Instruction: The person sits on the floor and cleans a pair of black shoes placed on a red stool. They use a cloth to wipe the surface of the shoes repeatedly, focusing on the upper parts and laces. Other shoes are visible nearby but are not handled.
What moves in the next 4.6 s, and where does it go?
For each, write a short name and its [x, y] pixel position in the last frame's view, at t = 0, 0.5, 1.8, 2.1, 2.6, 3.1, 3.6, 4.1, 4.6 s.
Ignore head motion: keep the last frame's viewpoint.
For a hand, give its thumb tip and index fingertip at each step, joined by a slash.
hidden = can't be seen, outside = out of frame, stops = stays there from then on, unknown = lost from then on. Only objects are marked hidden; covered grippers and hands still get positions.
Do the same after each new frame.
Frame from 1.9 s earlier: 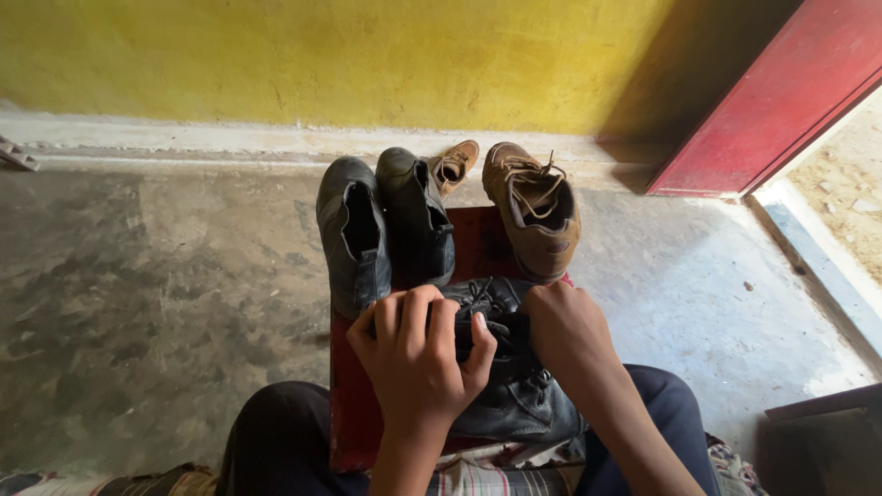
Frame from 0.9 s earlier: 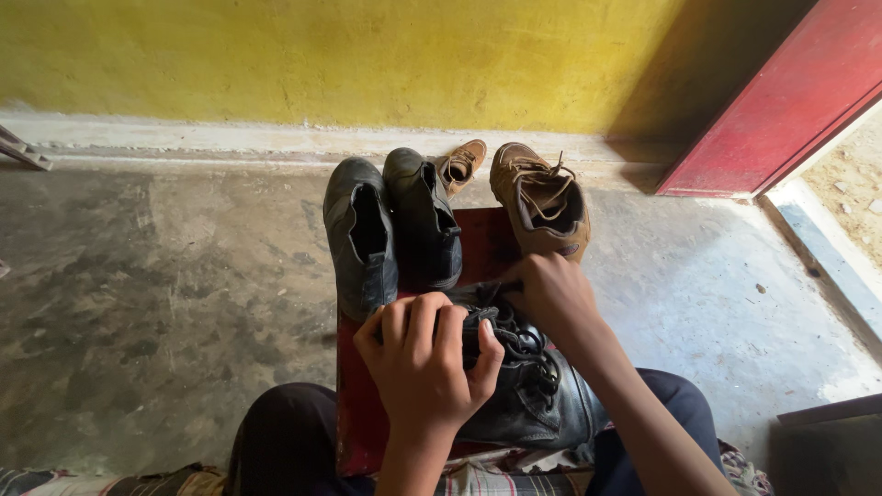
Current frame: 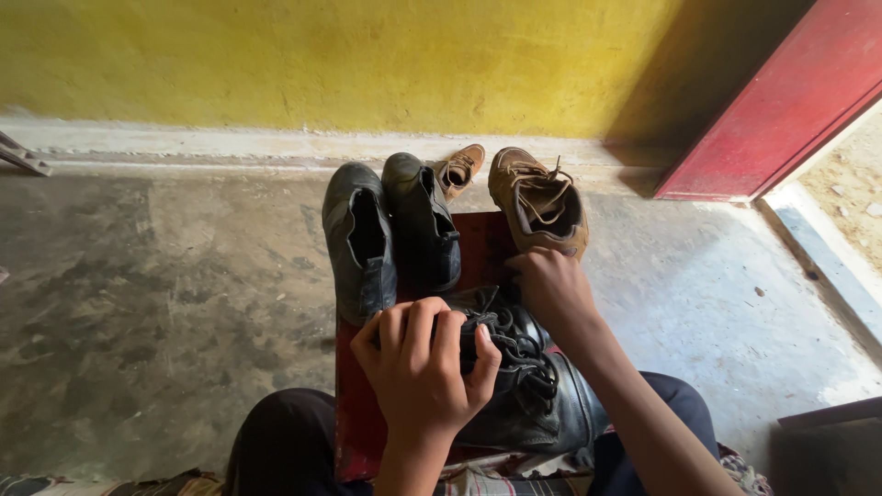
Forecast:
small black cloth: [510, 281] [535, 332] [529, 306] [528, 312] [511, 302] [493, 287] [547, 331] [507, 283] [532, 311]
right hand: [527, 274]/[507, 260] [548, 338]/[531, 311] [531, 310]/[519, 289] [541, 321]/[521, 299] [527, 310]/[502, 294] [505, 289]/[484, 275] [552, 330]/[526, 309] [514, 286]/[505, 267] [540, 315]/[529, 294]

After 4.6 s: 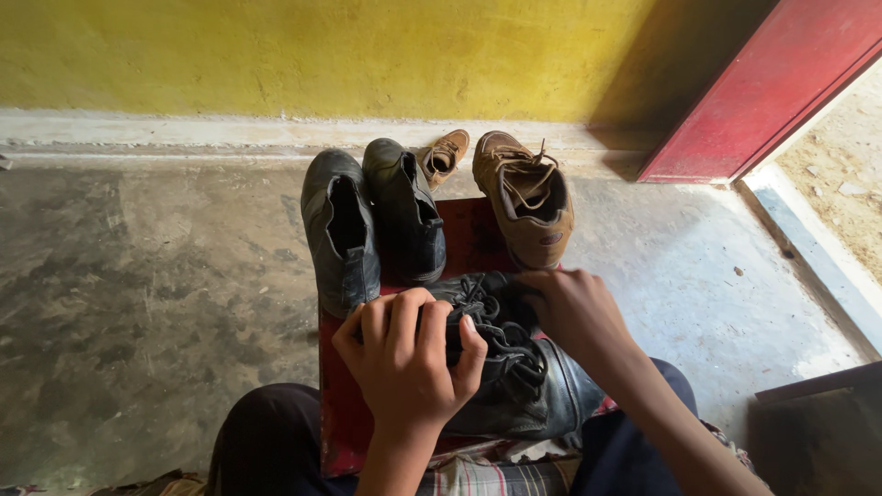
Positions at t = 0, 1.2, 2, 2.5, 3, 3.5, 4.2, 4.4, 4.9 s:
small black cloth: [522, 298] [507, 283] [501, 273] [543, 313] [560, 323] [573, 316] [544, 295] [513, 281] [523, 307]
right hand: [530, 301]/[520, 281] [518, 285]/[504, 266] [507, 278]/[498, 258] [553, 325]/[533, 294] [581, 333]/[548, 299] [588, 329]/[565, 301] [556, 312]/[531, 268] [529, 288]/[509, 259] [541, 305]/[524, 297]

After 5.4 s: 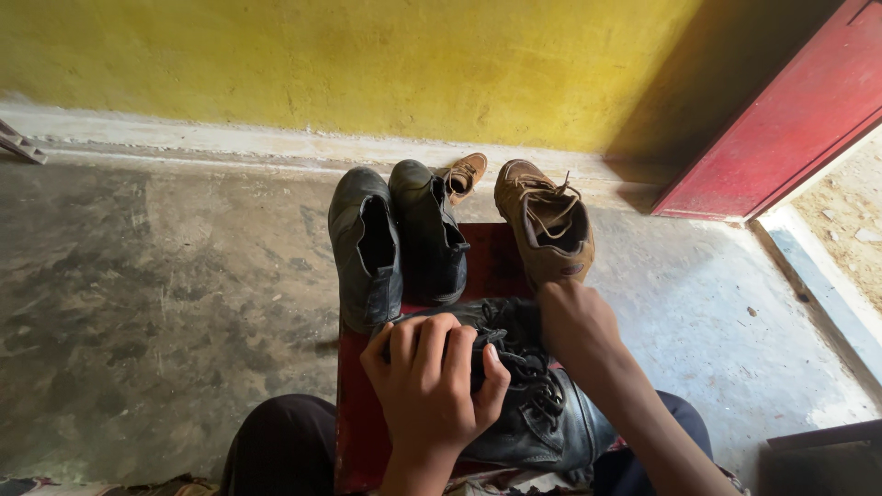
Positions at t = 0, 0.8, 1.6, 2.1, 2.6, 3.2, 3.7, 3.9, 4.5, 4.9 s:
small black cloth: [531, 320] [521, 311] [536, 319] [547, 343] [512, 306] [510, 296] [542, 331] [522, 303] [535, 329] [523, 315]
right hand: [553, 319]/[555, 321] [526, 308]/[520, 297] [553, 319]/[541, 306] [576, 361]/[536, 322] [523, 306]/[522, 298] [521, 294]/[520, 286] [548, 333]/[548, 310] [527, 296]/[532, 293] [551, 332]/[545, 309] [533, 317]/[523, 298]

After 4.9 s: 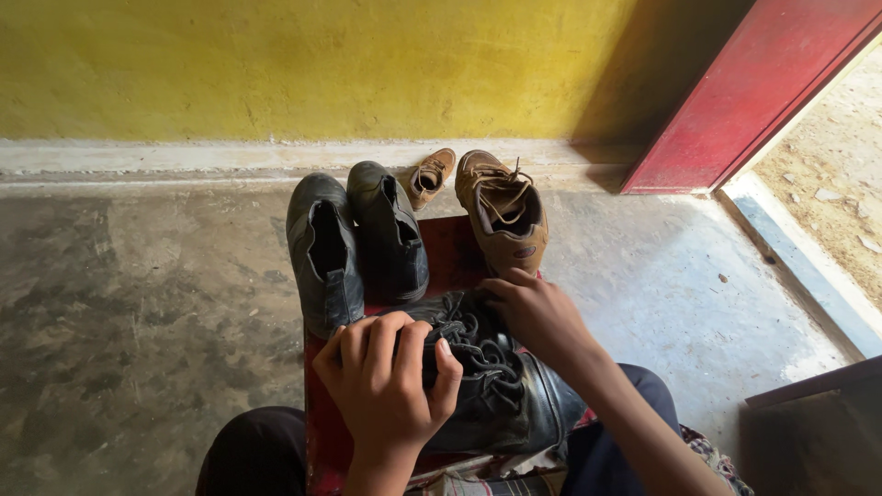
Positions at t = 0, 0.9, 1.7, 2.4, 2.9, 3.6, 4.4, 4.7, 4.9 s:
small black cloth: [487, 302] [524, 331] [511, 326] [511, 318] [491, 285] [513, 331] [519, 315] [482, 285] [488, 294]
right hand: [495, 303]/[485, 285] [519, 337]/[504, 310] [522, 335]/[502, 310] [519, 327]/[499, 308] [489, 292]/[486, 273] [524, 336]/[505, 308] [515, 319]/[504, 298] [481, 290]/[485, 279] [485, 297]/[497, 288]

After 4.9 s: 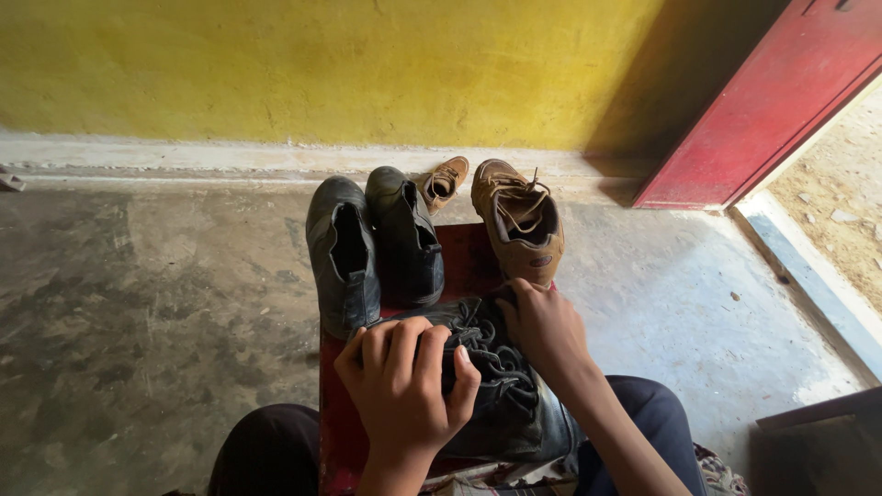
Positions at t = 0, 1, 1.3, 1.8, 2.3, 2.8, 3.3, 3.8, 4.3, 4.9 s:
small black cloth: [503, 299] [528, 323] [509, 302] [531, 335] [502, 299] [504, 308] [519, 312] [504, 288] [511, 301] [525, 323]
right hand: [501, 302]/[512, 293] [527, 330]/[517, 303] [511, 311]/[499, 292] [527, 347]/[514, 310] [494, 306]/[493, 286] [508, 317]/[500, 294] [510, 314]/[512, 294] [500, 291]/[513, 293] [506, 302]/[514, 293] [512, 324]/[515, 302]

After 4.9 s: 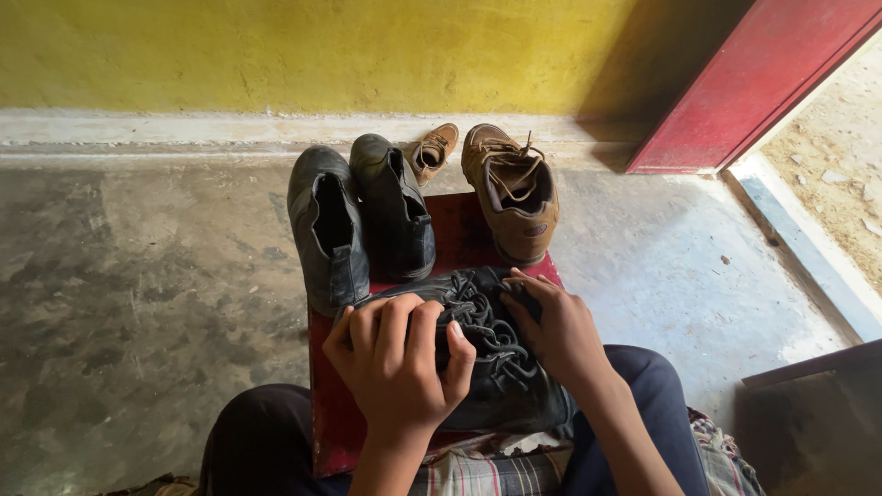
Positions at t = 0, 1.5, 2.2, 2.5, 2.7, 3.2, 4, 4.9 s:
small black cloth: [521, 299] [498, 276] [484, 263] [517, 281] [508, 279] [488, 282] [487, 280] [484, 273]
right hand: [507, 300]/[510, 278] [492, 282]/[495, 265] [477, 266]/[489, 268] [504, 282]/[505, 267] [499, 278]/[501, 263] [484, 291]/[476, 262] [502, 282]/[486, 267] [498, 269]/[497, 269]

